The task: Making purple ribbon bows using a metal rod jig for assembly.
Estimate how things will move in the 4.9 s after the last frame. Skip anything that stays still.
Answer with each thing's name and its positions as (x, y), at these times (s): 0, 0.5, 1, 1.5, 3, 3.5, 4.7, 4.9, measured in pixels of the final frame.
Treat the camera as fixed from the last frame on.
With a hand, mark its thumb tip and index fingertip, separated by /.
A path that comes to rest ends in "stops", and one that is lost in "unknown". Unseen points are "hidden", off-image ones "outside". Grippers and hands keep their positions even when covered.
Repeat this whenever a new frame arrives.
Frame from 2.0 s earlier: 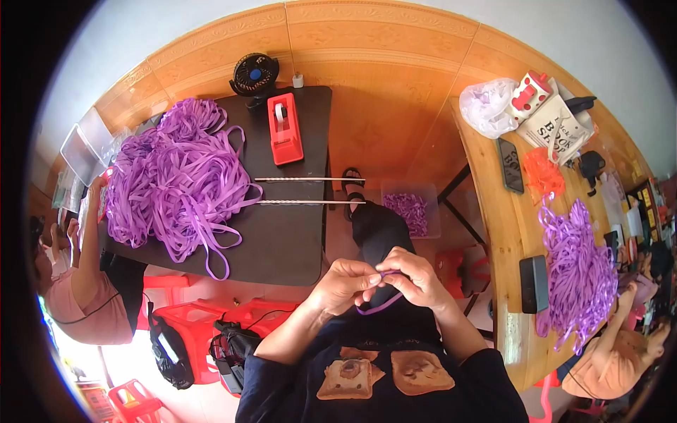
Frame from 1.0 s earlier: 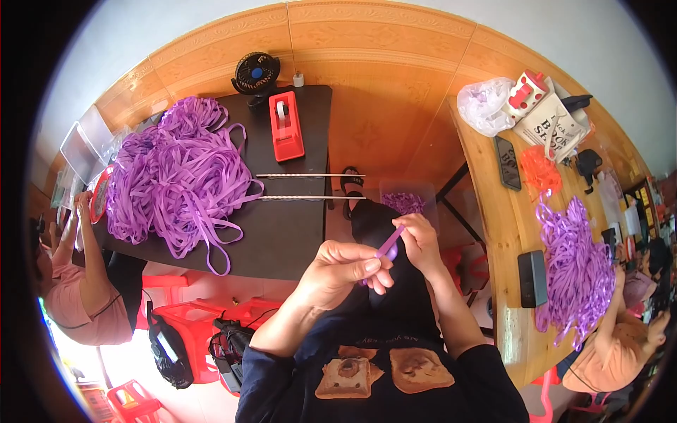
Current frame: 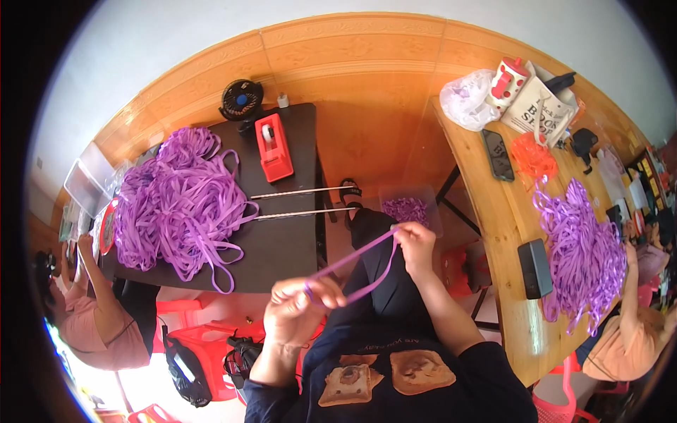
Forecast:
short purple ribbon strip: (354, 257) (329, 253) (330, 251) (328, 252) (336, 251) (356, 276) (360, 292) (363, 294)
left hand: (304, 302)/(325, 290) (318, 256)/(296, 199) (319, 248)/(296, 186) (323, 255)/(286, 180) (326, 246)/(302, 187) (353, 284)/(363, 274) (361, 292)/(365, 295) (361, 299)/(365, 306)
right hand: (396, 230)/(395, 229) (366, 287)/(367, 284) (371, 307)/(367, 302) (364, 312)/(362, 304) (373, 298)/(371, 293) (387, 268)/(373, 250) (375, 291)/(366, 281) (375, 300)/(367, 290)

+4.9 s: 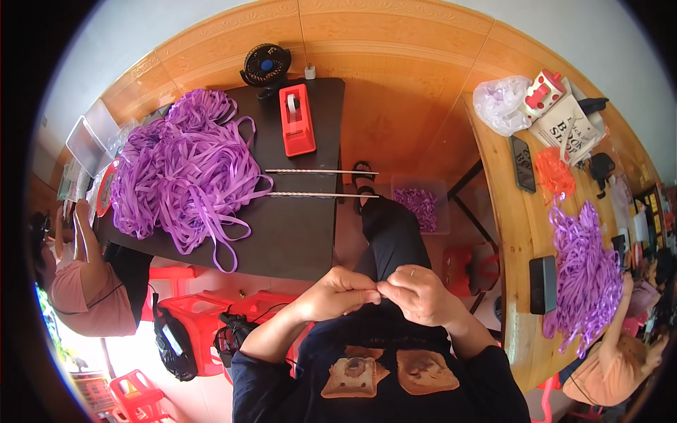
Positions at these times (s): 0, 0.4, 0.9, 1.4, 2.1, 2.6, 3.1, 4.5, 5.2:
short purple ribbon strip: (378, 290) (375, 302) (392, 281) (372, 269) (372, 281) (369, 287) (382, 272) (377, 286) (379, 295)
left hand: (375, 295)/(377, 302) (364, 290)/(366, 290) (357, 282)/(359, 278) (367, 282)/(372, 274) (376, 289)/(375, 281) (366, 270)/(381, 287) (372, 278)/(377, 285) (370, 293)/(371, 290) (370, 299)/(374, 295)
right hand: (389, 297)/(383, 287) (408, 281)/(401, 280) (436, 252)/(431, 250) (380, 272)/(380, 263) (382, 275)/(382, 263) (383, 275)/(382, 269) (386, 273)/(387, 268) (399, 297)/(389, 290) (394, 299)/(391, 296)

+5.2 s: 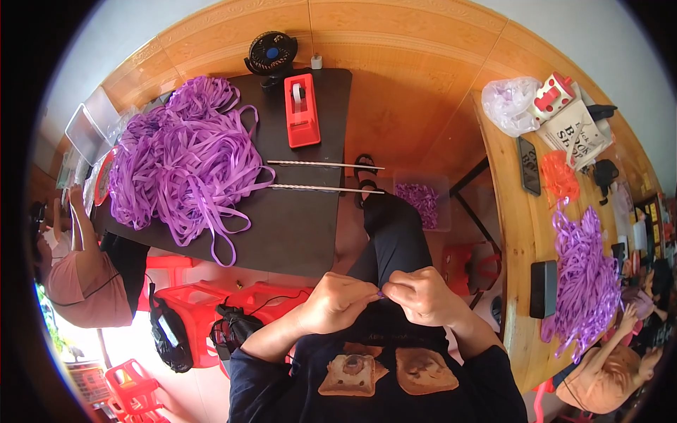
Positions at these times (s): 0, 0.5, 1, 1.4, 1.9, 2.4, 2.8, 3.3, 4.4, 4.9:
short purple ribbon strip: (381, 294) (384, 293) (386, 297) (386, 306) (383, 304) (386, 278) (388, 249) (386, 191) (362, 178) (363, 222)
left hand: (372, 298)/(377, 294) (376, 295)/(379, 292) (377, 301)/(382, 301) (380, 307)/(382, 307) (383, 318)/(387, 317) (376, 295)/(383, 294) (385, 267)/(386, 267) (384, 217)/(383, 212) (367, 210)/(369, 206) (367, 277)/(373, 273)
right hand: (396, 298)/(393, 296) (392, 296)/(390, 288) (397, 301)/(392, 292) (396, 312)/(392, 304) (400, 318)/(394, 309) (403, 276)/(399, 271) (397, 227)/(396, 214) (391, 171)/(387, 155) (350, 157)/(350, 151) (352, 254)/(349, 258)

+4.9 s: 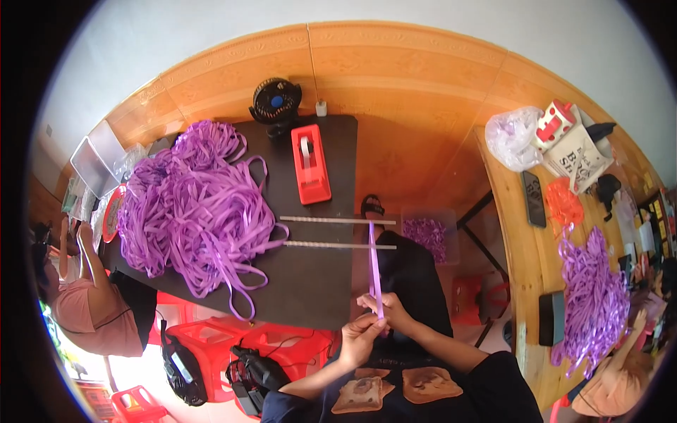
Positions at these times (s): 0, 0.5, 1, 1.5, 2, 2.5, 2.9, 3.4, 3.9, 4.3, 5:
short purple ribbon strip: (376, 270) (370, 281) stops
left hand: (382, 323)/(388, 319) (364, 348)/(371, 345) (358, 345)/(364, 342) (358, 347)/(360, 346) (356, 336)/(355, 330) (356, 344)/(360, 343) (361, 348)/(364, 347) (364, 352)/(367, 351) (363, 354)/(366, 354) (360, 350)/(364, 349) (364, 349)/(362, 343)
right hand: (366, 300)/(363, 302) (370, 322)/(371, 325) (369, 331)/(369, 333) (367, 336)/(366, 334) (365, 337)/(365, 336) (368, 325)/(368, 324) (367, 325)/(366, 330) (364, 329)/(365, 332) (369, 329)/(365, 331) (365, 337)/(367, 341) (363, 336)/(364, 341)

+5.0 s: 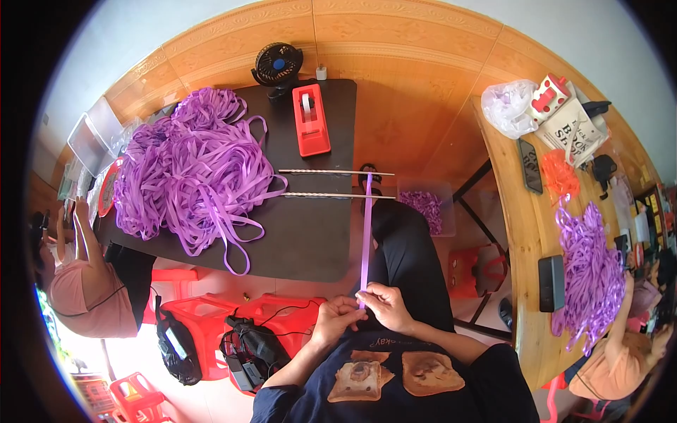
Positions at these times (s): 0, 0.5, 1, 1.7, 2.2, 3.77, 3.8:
short purple ribbon strip: (366, 241) (367, 245) (370, 234) (372, 229) (374, 228) (366, 200) (365, 200)
left hand: (361, 311)/(360, 306) (348, 283)/(352, 279) (368, 269)/(370, 269) (370, 272)/(379, 274) (368, 277)/(377, 277) (366, 213)/(374, 211) (368, 215)/(376, 213)
right hand: (361, 296)/(361, 302) (364, 298)/(363, 304) (385, 277)/(384, 277) (375, 239)/(370, 226) (373, 244)/(373, 233) (370, 221)/(364, 228) (372, 225)/(367, 234)

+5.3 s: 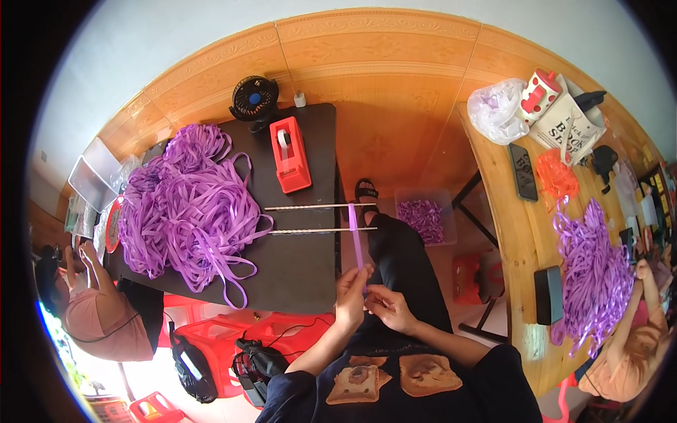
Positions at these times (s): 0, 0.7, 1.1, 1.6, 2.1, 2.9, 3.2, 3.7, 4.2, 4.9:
short purple ribbon strip: (357, 241) (356, 242) (356, 242) (359, 244) (357, 209) (349, 220) stops
left hand: (361, 272)/(366, 267) (358, 281)/(367, 282) (357, 287)/(369, 294) (367, 281)/(374, 274) (359, 232)/(360, 224) (353, 221)/(359, 215) (353, 222)/(357, 215) (355, 234)/(361, 227) (356, 239)/(361, 230) (345, 240)/(359, 227)
right hand: (369, 305)/(365, 291) (377, 274)/(369, 262) (367, 279)/(360, 271) (362, 247)/(352, 238) (351, 195)/(354, 200) (369, 242)/(370, 228) (363, 245)/(362, 236) (359, 246)/(357, 239) (356, 247)/(355, 240) (383, 238)/(380, 234)

